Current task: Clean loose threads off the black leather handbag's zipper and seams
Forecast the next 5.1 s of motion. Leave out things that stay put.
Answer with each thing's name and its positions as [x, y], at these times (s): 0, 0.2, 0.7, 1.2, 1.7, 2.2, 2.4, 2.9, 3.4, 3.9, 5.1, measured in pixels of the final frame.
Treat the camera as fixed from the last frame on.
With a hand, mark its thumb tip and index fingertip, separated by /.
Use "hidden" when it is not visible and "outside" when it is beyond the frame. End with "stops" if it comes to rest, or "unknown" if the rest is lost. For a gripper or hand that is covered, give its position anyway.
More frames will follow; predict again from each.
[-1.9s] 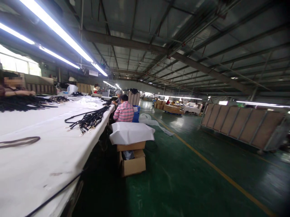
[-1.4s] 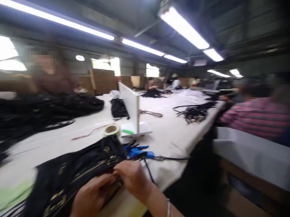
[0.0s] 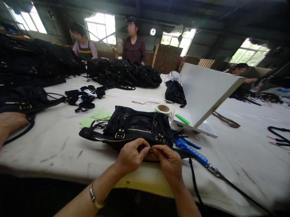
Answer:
left hand: [149, 147]/[148, 149] [148, 148]/[148, 150] [147, 149]/[148, 150] [147, 150]/[148, 151] [147, 150]/[148, 151] [148, 150]/[148, 151] [147, 150]/[148, 151] [147, 157]/[151, 159] [145, 153]/[147, 157] stops
right hand: [155, 149]/[152, 148] [155, 149]/[152, 148] [155, 149]/[152, 150] [155, 150]/[152, 149] [155, 150]/[152, 150] [155, 150]/[151, 150] [155, 150]/[152, 150] [160, 157]/[154, 153] [154, 153]/[149, 155] stops

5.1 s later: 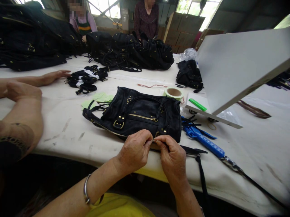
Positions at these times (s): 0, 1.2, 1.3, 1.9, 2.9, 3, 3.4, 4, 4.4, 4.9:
right hand: [159, 140]/[155, 141] [159, 141]/[154, 143] [159, 141]/[154, 143] [159, 141]/[153, 143] [159, 143]/[157, 144] [159, 144]/[158, 145] [157, 143]/[157, 146] [157, 144]/[158, 146] [158, 144]/[157, 147] [162, 145]/[157, 145]

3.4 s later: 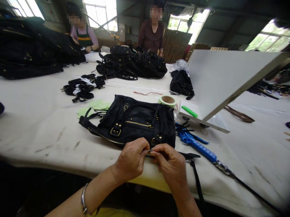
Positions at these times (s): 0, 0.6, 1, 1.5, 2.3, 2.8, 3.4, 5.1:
black leather handbag with gold buckles: [138, 123] [138, 122] [139, 122] [139, 122] [138, 123] [139, 122] [138, 123] [133, 126]
left hand: [146, 150]/[147, 154] [146, 150]/[147, 156] [146, 151]/[149, 155] [145, 152]/[148, 156] [144, 156]/[149, 159] [144, 157]/[150, 159] [147, 150]/[149, 155] unknown
right hand: [153, 150]/[153, 152] [153, 150]/[153, 152] [154, 151]/[153, 154] [157, 151]/[152, 152] [158, 152]/[153, 153] [158, 151]/[152, 154] [159, 151]/[155, 150] [153, 163]/[153, 156]

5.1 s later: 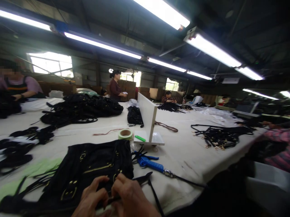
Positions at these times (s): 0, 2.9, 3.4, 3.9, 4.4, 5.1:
black leather handbag with gold buckles: [93, 172] [101, 169] [100, 171] [95, 173] [92, 174] [98, 171]

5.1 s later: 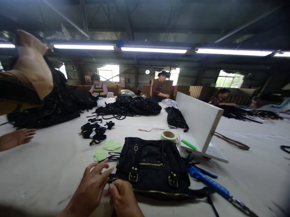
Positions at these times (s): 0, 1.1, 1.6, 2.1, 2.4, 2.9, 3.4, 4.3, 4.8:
black leather handbag with gold buckles: [152, 166] [148, 167] [150, 167] [151, 168] [152, 171] [151, 174] [151, 174] [154, 177] [157, 178]
right hand: [109, 186]/[106, 198] [129, 202]/[136, 204] unknown

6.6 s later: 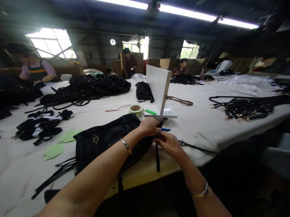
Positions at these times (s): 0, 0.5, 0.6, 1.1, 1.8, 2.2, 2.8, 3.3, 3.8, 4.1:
left hand: [160, 129]/[156, 130] [161, 129]/[158, 129] [161, 129]/[159, 129] [161, 128]/[158, 129] [161, 128]/[158, 128] [163, 127]/[159, 128] [139, 147]/[146, 144] stops
right hand: [155, 138]/[157, 139] [162, 139]/[159, 141] [163, 140]/[159, 142] [160, 138]/[158, 141] [153, 153]/[152, 157] [147, 159]/[146, 162] [140, 161]/[140, 168] [135, 167]/[135, 173] [131, 169]/[132, 173] [116, 180]/[120, 185]

